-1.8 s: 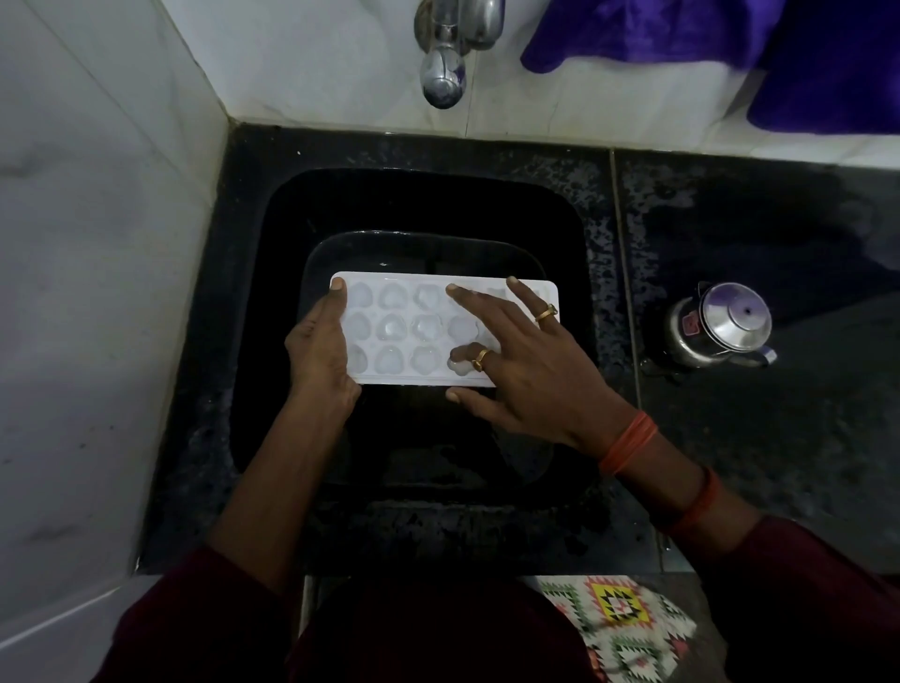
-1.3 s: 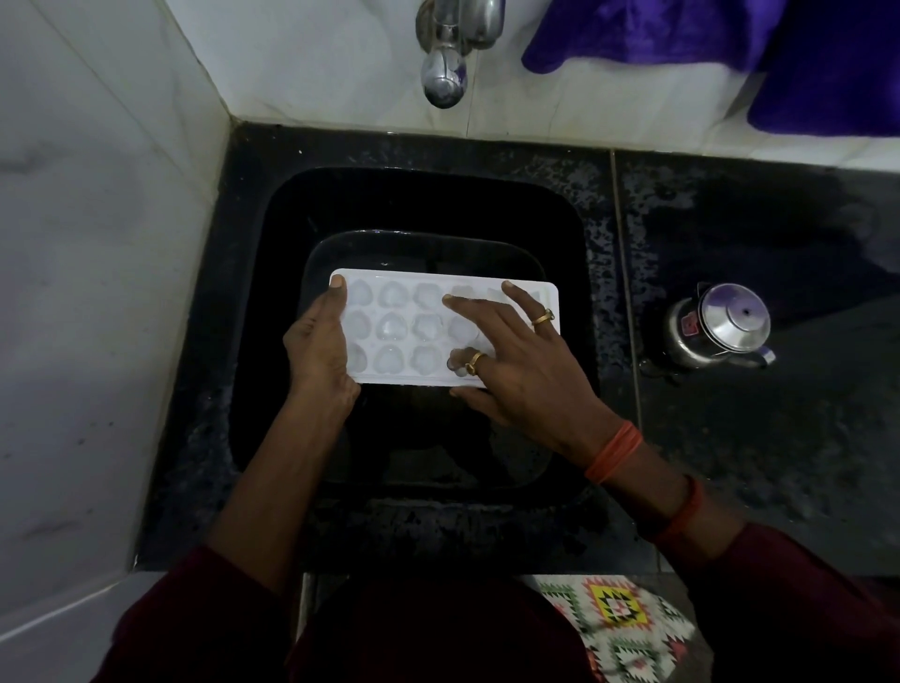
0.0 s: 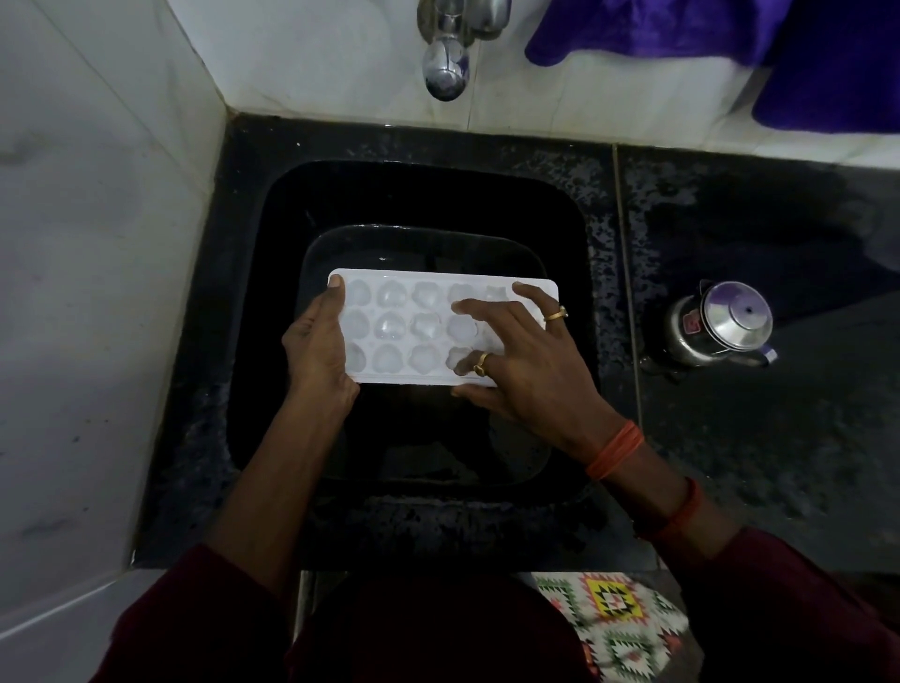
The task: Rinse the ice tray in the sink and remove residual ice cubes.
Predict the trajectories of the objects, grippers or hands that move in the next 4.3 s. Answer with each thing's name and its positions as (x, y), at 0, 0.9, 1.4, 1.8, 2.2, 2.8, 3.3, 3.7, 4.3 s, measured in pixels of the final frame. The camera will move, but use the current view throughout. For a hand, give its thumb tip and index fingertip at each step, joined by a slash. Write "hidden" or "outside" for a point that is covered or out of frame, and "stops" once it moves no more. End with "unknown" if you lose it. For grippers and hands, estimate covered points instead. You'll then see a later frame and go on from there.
left hand: (344, 281)/(361, 293) (349, 280)/(364, 293) (350, 281)/(367, 293) (354, 280)/(371, 295) (355, 279)/(372, 294) (360, 282)/(376, 296) (364, 279)/(381, 294) stops
right hand: (460, 387)/(469, 363) (454, 383)/(468, 360) (455, 381)/(470, 356) (450, 388)/(439, 363) (451, 382)/(442, 360) (444, 386)/(444, 358) (431, 377)/(459, 361) (438, 386)/(450, 363) (429, 380)/(449, 364)

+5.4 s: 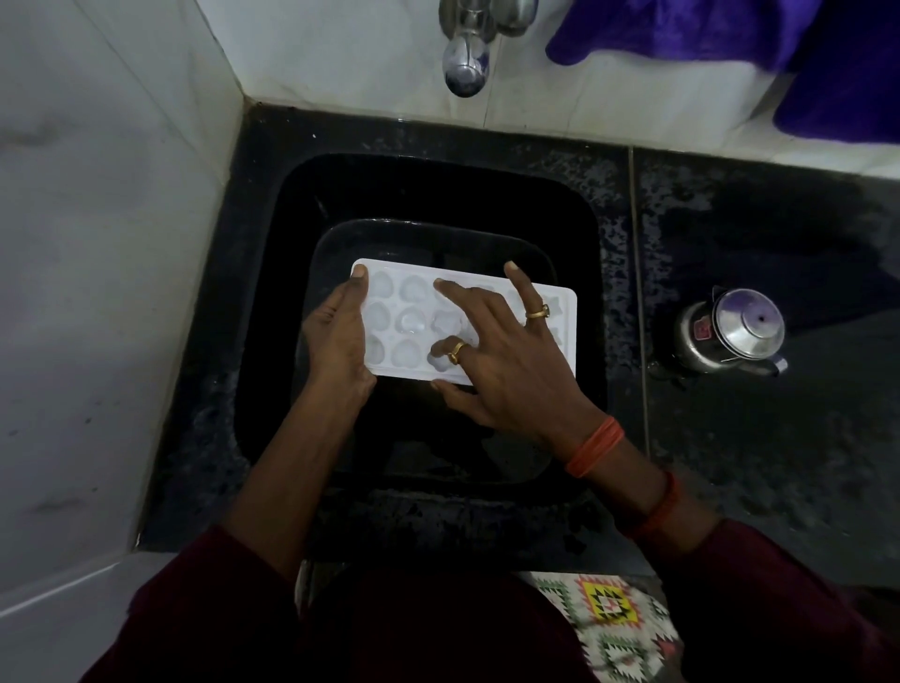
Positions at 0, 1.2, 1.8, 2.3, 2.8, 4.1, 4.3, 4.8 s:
right hand: (437, 376)/(451, 352) (432, 379)/(450, 323) (441, 380)/(458, 322) (442, 377)/(457, 320) (444, 379)/(464, 322) (442, 380)/(460, 324) (440, 381)/(456, 324) (436, 379)/(451, 321)

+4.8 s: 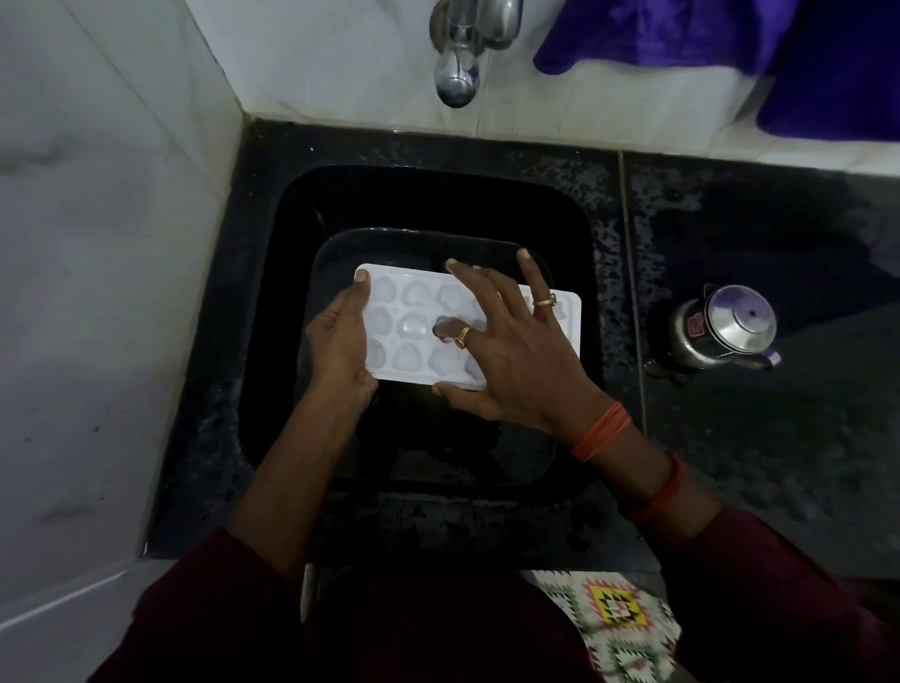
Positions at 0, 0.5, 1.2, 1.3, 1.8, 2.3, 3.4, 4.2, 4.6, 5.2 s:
right hand: (435, 381)/(449, 324) (435, 388)/(456, 326) (438, 382)/(466, 324) (439, 384)/(466, 320) (434, 399)/(461, 300) (433, 396)/(460, 299) (429, 392)/(466, 288) (427, 392)/(455, 298) (431, 393)/(464, 297) (436, 401)/(448, 293)

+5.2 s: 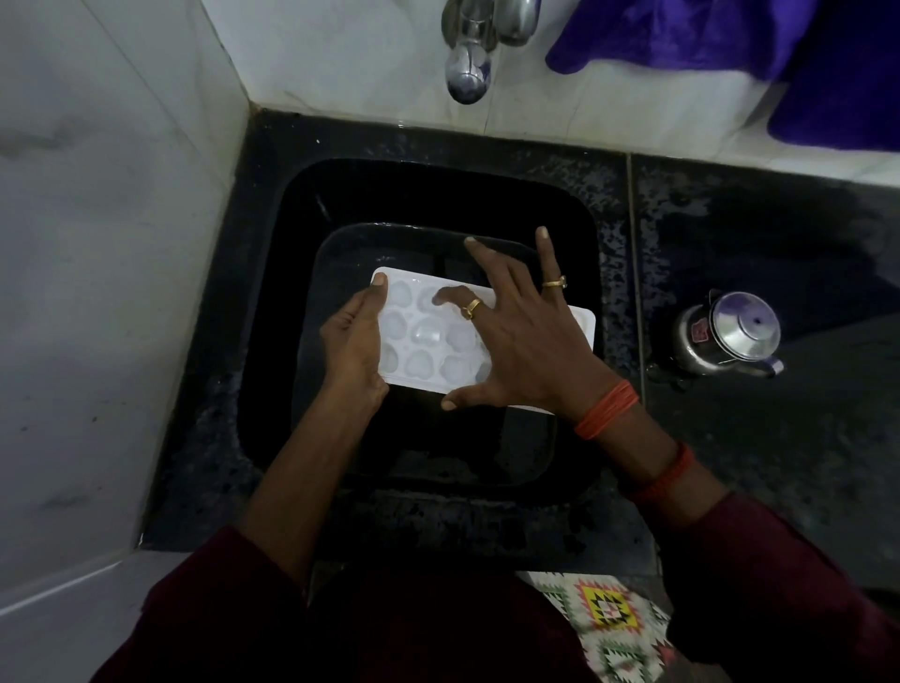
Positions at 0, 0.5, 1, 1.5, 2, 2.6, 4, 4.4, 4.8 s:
right hand: (438, 401)/(453, 292) (432, 412)/(449, 307) (423, 415)/(454, 299) (427, 414)/(452, 303) (420, 405)/(439, 295) (415, 396)/(432, 311) (420, 377)/(437, 331) (415, 393)/(439, 328) (411, 387)/(427, 326)

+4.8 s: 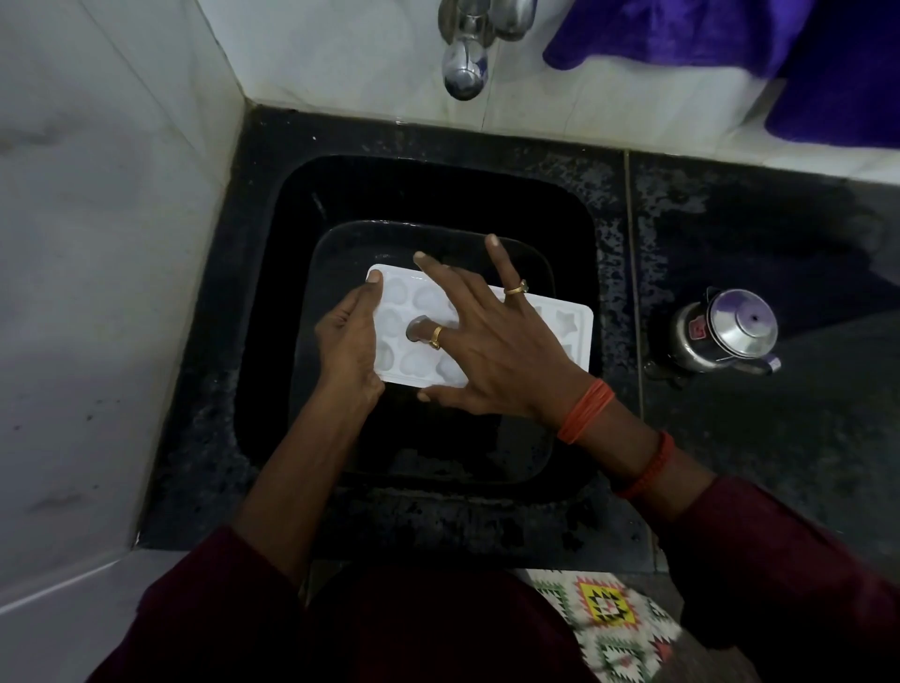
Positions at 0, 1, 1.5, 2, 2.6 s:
right hand: (409, 385)/(424, 324) (412, 380)/(428, 320) (422, 372)/(423, 346) (419, 360)/(424, 351) (409, 366)/(428, 340)

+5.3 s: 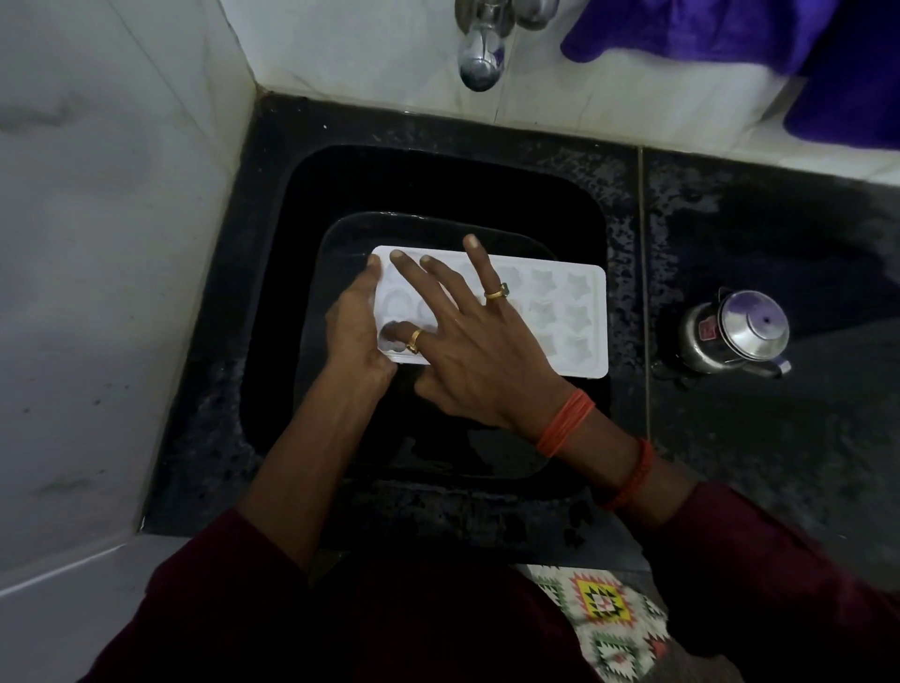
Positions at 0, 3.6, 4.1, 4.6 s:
right hand: (419, 355)/(405, 326) (408, 351)/(412, 302) (409, 342)/(414, 294) (404, 352)/(400, 301)

